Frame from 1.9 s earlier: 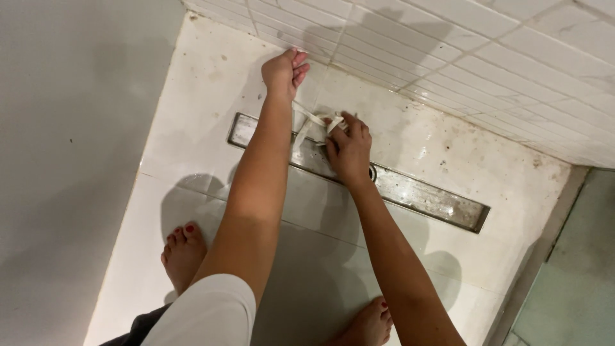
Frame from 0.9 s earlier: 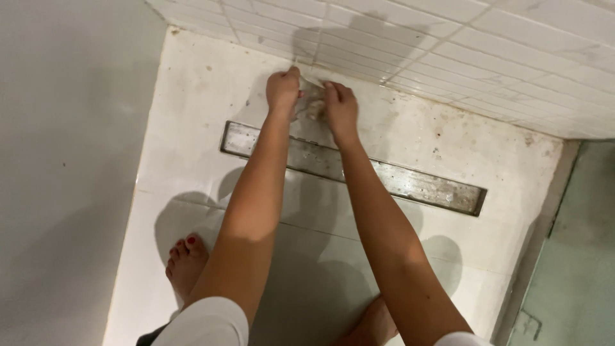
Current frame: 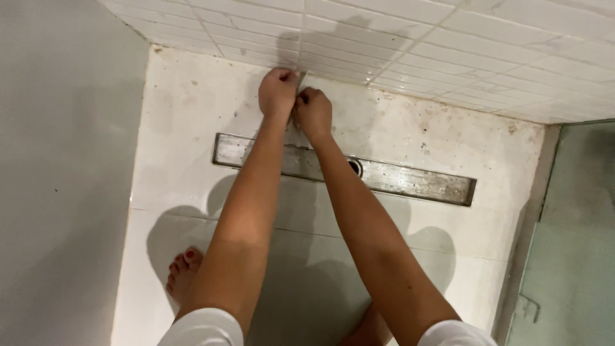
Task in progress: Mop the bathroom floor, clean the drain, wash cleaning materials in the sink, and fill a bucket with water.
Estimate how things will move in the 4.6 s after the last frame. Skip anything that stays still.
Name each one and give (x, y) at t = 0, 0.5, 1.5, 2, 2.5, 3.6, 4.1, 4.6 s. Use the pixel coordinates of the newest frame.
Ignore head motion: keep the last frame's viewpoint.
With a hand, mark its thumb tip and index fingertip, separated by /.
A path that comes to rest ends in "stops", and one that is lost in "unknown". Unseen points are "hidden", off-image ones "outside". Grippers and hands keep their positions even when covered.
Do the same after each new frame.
bunch of white caulk strips: (296, 113) (314, 139) (328, 122) (341, 141) (356, 134) (356, 126) (355, 128) (374, 130)
left hand: (295, 73)/(291, 75) (321, 88)/(315, 88) (325, 101)/(321, 96) (359, 95)/(351, 91) (360, 88)/(364, 94) (359, 88)/(356, 99) (361, 97)/(355, 104) (381, 104)/(378, 101)
right hand: (299, 98)/(301, 99) (320, 117)/(320, 117) (340, 99)/(341, 104) (343, 117)/(344, 120) (366, 124)/(362, 129) (369, 87)/(369, 94) (371, 103)/(367, 105) (381, 118)/(376, 121)

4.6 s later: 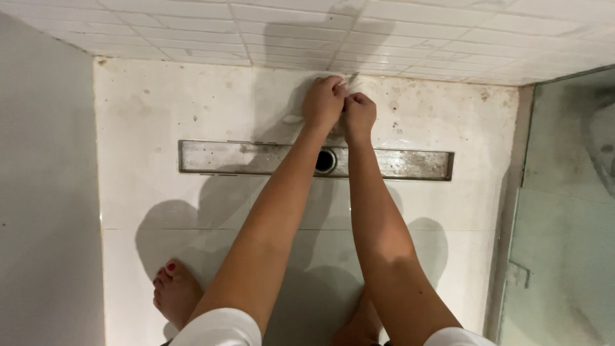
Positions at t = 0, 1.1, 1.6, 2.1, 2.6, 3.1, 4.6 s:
bunch of white caulk strips: (341, 111) (337, 127) (335, 126) (317, 127) (318, 129) (324, 130) (397, 117)
left hand: (343, 82)/(340, 80) (338, 76)/(345, 68) (338, 77)/(343, 69) (367, 94)/(369, 87) (369, 100)/(376, 94) (375, 108)/(380, 103) (383, 131)/(388, 127)
right hand: (347, 98)/(342, 101) (350, 110)/(350, 115) (349, 110)/(349, 115) (349, 114)/(349, 112) (353, 116)/(352, 110) (359, 120)/(356, 116) (430, 84)/(412, 81)

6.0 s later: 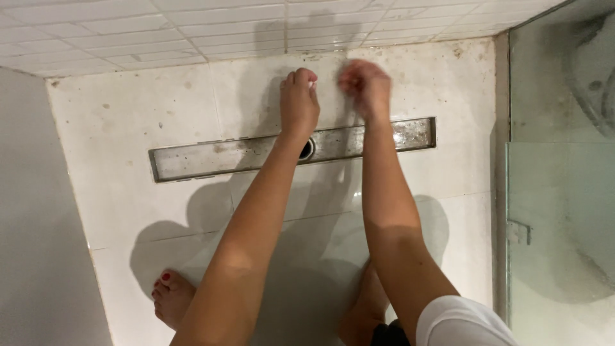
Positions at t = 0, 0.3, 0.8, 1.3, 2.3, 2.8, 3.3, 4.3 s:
bunch of white caulk strips: (311, 86) (308, 106) (310, 109) (309, 108) (309, 108) (309, 110) (309, 109) (254, 65)
left hand: (314, 89)/(313, 80) (307, 110)/(312, 93) (308, 110)/(313, 95) (305, 108)/(313, 93) (305, 110)/(313, 97) (305, 112)/(312, 96) (306, 112)/(313, 98) (268, 59)/(254, 66)
right hand: (360, 63)/(351, 62) (387, 45)/(379, 46) (393, 49)/(389, 51) (390, 45)/(384, 48) (387, 46)/(382, 49) (390, 50)/(387, 49) (389, 46)/(385, 50) (396, 62)/(390, 66)

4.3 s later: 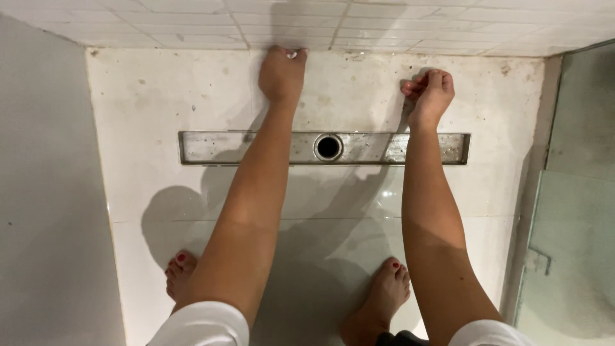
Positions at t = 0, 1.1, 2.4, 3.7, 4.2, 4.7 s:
bunch of white caulk strips: (291, 56) (298, 53) (272, 66) (290, 55) (284, 53) (286, 58)
left hand: (306, 51)/(291, 57) (304, 49)/(298, 51) (277, 64)/(274, 63) (297, 50)/(289, 51) (286, 49)/(280, 51) (294, 55)/(279, 54)
right hand: (437, 70)/(429, 73) (434, 71)/(427, 72) (437, 71)/(428, 70) (436, 68)/(426, 70) (402, 77)/(398, 78) (313, 63)/(309, 63)

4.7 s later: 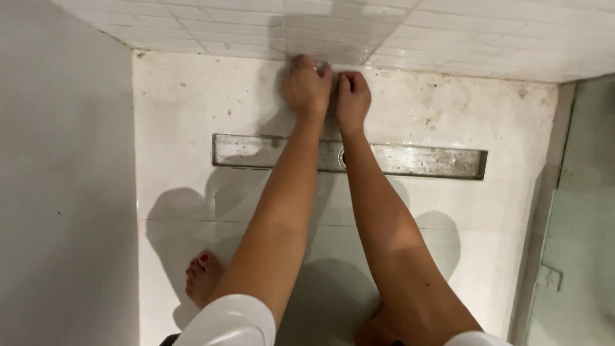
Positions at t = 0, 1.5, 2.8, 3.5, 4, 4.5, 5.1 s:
bunch of white caulk strips: (319, 70) (318, 71) (314, 72) (310, 70) (311, 69) (305, 69) (310, 71)
left hand: (327, 68)/(312, 67) (321, 66)/(319, 68) (327, 68)/(316, 66) (311, 69)/(307, 69) (319, 65)/(306, 64) (307, 63)/(303, 67) (310, 64)/(308, 67)

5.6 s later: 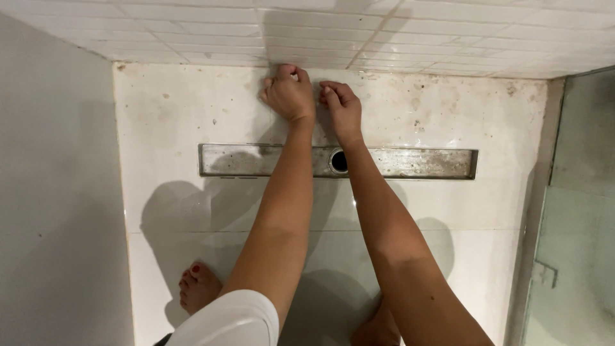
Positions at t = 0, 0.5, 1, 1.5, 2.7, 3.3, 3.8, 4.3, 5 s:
bunch of white caulk strips: (294, 77) (286, 77) (296, 77) (291, 79) hidden hidden (366, 149) hidden hidden
left hand: (298, 69)/(296, 71) (288, 72)/(286, 74) (299, 71)/(298, 72) (299, 71)/(292, 70) (335, 101)/(340, 106) (362, 95)/(379, 106) (422, 133)/(387, 138) unknown
right hand: (327, 89)/(322, 84) (325, 88)/(320, 84) (326, 88)/(321, 82) (325, 88)/(320, 83) (357, 108)/(335, 98) (378, 99)/(364, 102) outside/(525, 307) unknown

